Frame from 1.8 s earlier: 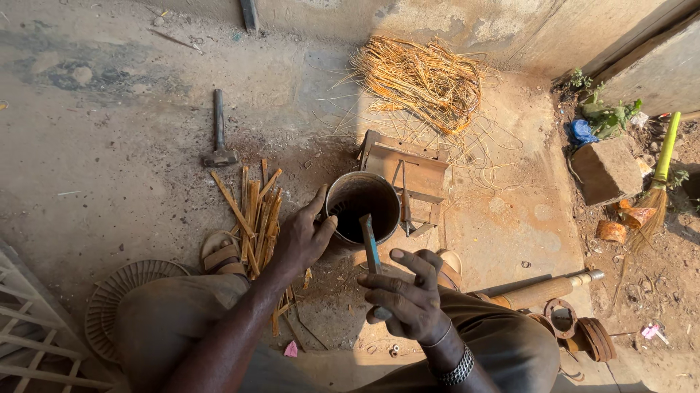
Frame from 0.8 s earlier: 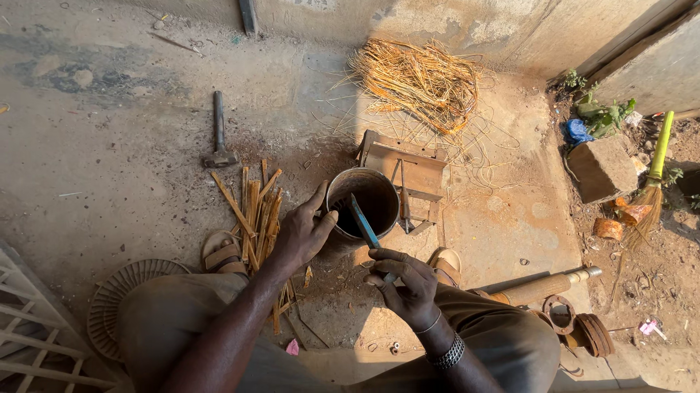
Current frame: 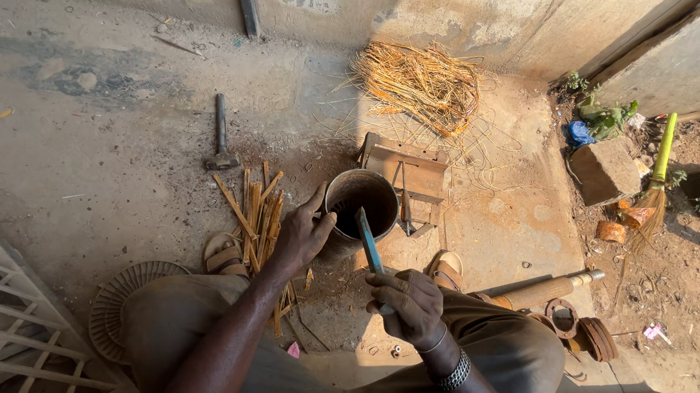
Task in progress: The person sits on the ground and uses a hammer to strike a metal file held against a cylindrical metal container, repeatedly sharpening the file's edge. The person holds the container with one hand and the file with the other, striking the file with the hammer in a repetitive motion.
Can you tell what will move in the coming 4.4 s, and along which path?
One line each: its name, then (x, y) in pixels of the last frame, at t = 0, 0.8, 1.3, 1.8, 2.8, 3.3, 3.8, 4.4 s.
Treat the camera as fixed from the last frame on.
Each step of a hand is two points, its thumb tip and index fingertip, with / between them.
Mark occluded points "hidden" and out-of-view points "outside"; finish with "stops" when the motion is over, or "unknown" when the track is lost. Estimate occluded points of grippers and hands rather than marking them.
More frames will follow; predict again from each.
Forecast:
blue metal chisel: (372, 252) (366, 231) (363, 238) (371, 247) (363, 236) (372, 246) (367, 222) (375, 240)
right hand: (364, 284)/(373, 282) (366, 270)/(369, 264) (360, 275)/(366, 271) (367, 273)/(375, 270) (364, 276)/(366, 273) (366, 270)/(372, 265) (375, 248)/(372, 242) (380, 268)/(387, 266)

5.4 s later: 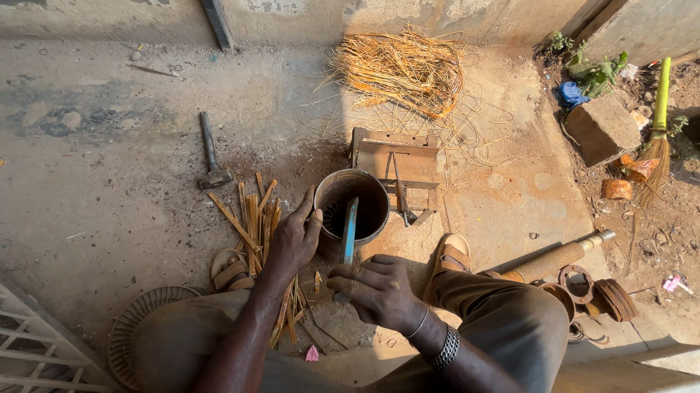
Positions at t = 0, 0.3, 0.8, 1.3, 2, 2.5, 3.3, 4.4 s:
blue metal chisel: (349, 240) (354, 242) (363, 247) (366, 239) (378, 245) (370, 218) (379, 248) (376, 228)
rusty cylindrical metal casing: (351, 209) (355, 208) (361, 206) (364, 204) (364, 203) (364, 202) (365, 203) (373, 200)
left hand: (322, 210)/(310, 185) (325, 208)/(311, 185) (332, 207)/(317, 183) (334, 207)/(319, 184) (335, 207)/(320, 182) (333, 208)/(320, 185) (336, 207)/(320, 182) (344, 204)/(328, 179)
right hand: (336, 298)/(332, 283) (339, 298)/(338, 284) (358, 293)/(354, 283) (364, 293)/(360, 285) (371, 279)/(375, 268) (372, 263)/(372, 248) (362, 290)/(369, 274) (350, 302)/(352, 286)

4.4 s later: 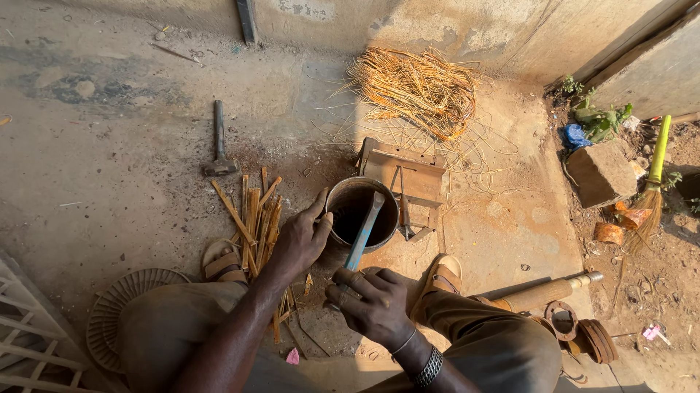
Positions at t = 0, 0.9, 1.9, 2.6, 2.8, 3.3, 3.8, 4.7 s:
blue metal chisel: (359, 245) (359, 272) (373, 235) (356, 247) (349, 243) (362, 251) (373, 239) (374, 240)
rusty cylindrical metal casing: (361, 216) (370, 213) (373, 213) (356, 223) (348, 221) (357, 203) stops
left hand: (332, 215)/(320, 189) (341, 212)/(330, 186) (344, 211)/(333, 186) (367, 180)/(365, 176) (342, 180)/(342, 176) (337, 162)/(341, 159) (332, 206)/(325, 175) (336, 206)/(326, 174)
right hand: (323, 315)/(327, 300) (337, 317)/(338, 307) (361, 286)/(363, 274) (351, 298)/(346, 284) (355, 296)/(347, 278) (350, 297)/(361, 282) (366, 268)/(376, 257) (363, 274)/(371, 265)

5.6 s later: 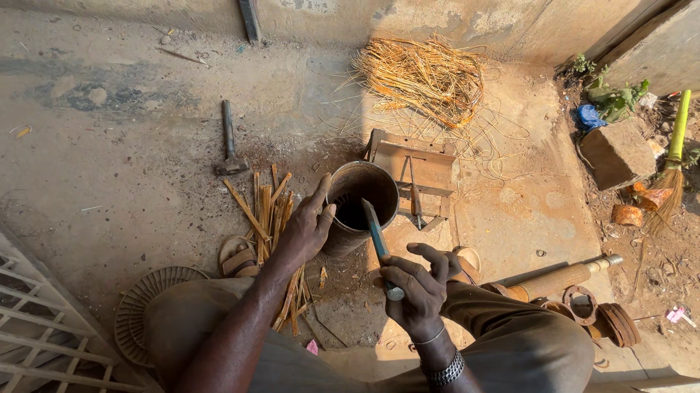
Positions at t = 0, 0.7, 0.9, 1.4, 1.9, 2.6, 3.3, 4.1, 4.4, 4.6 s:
blue metal chisel: (378, 241) (375, 219) (380, 238) (387, 226) (379, 220) (381, 229) (384, 235) (377, 223) (382, 226) (377, 220)
right hand: (370, 264)/(379, 260) (375, 257)/(381, 253) (377, 256)/(390, 252) (387, 248)/(397, 238) (383, 256)/(393, 245) (387, 258)/(396, 249) (379, 256)/(387, 249) (381, 255)/(385, 243) (384, 256)/(393, 245) (386, 247)/(396, 231)

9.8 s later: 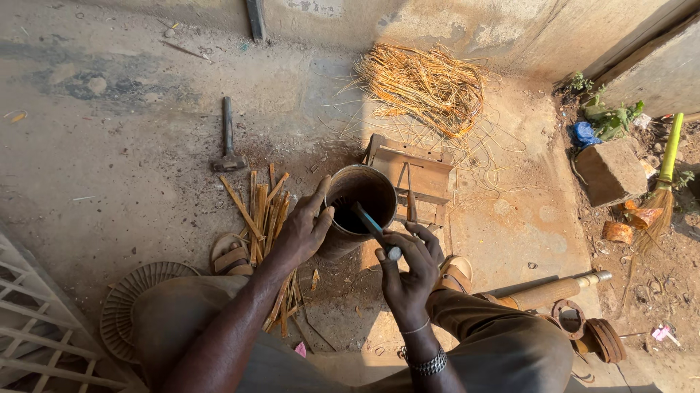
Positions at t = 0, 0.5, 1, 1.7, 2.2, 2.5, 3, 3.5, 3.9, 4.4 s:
blue metal chisel: (374, 227) (367, 219) (377, 232) (375, 232) (368, 219) (371, 221) (378, 230) (360, 217) (360, 218) (365, 215)
right hand: (374, 248)/(382, 241) (377, 250)/(384, 240) (378, 254)/(385, 248) (374, 247)/(380, 240) (373, 252)/(382, 243) (371, 250)/(389, 248) (386, 245)/(399, 244) (366, 234)/(371, 224) (361, 248)/(369, 223) (360, 238)/(364, 213)

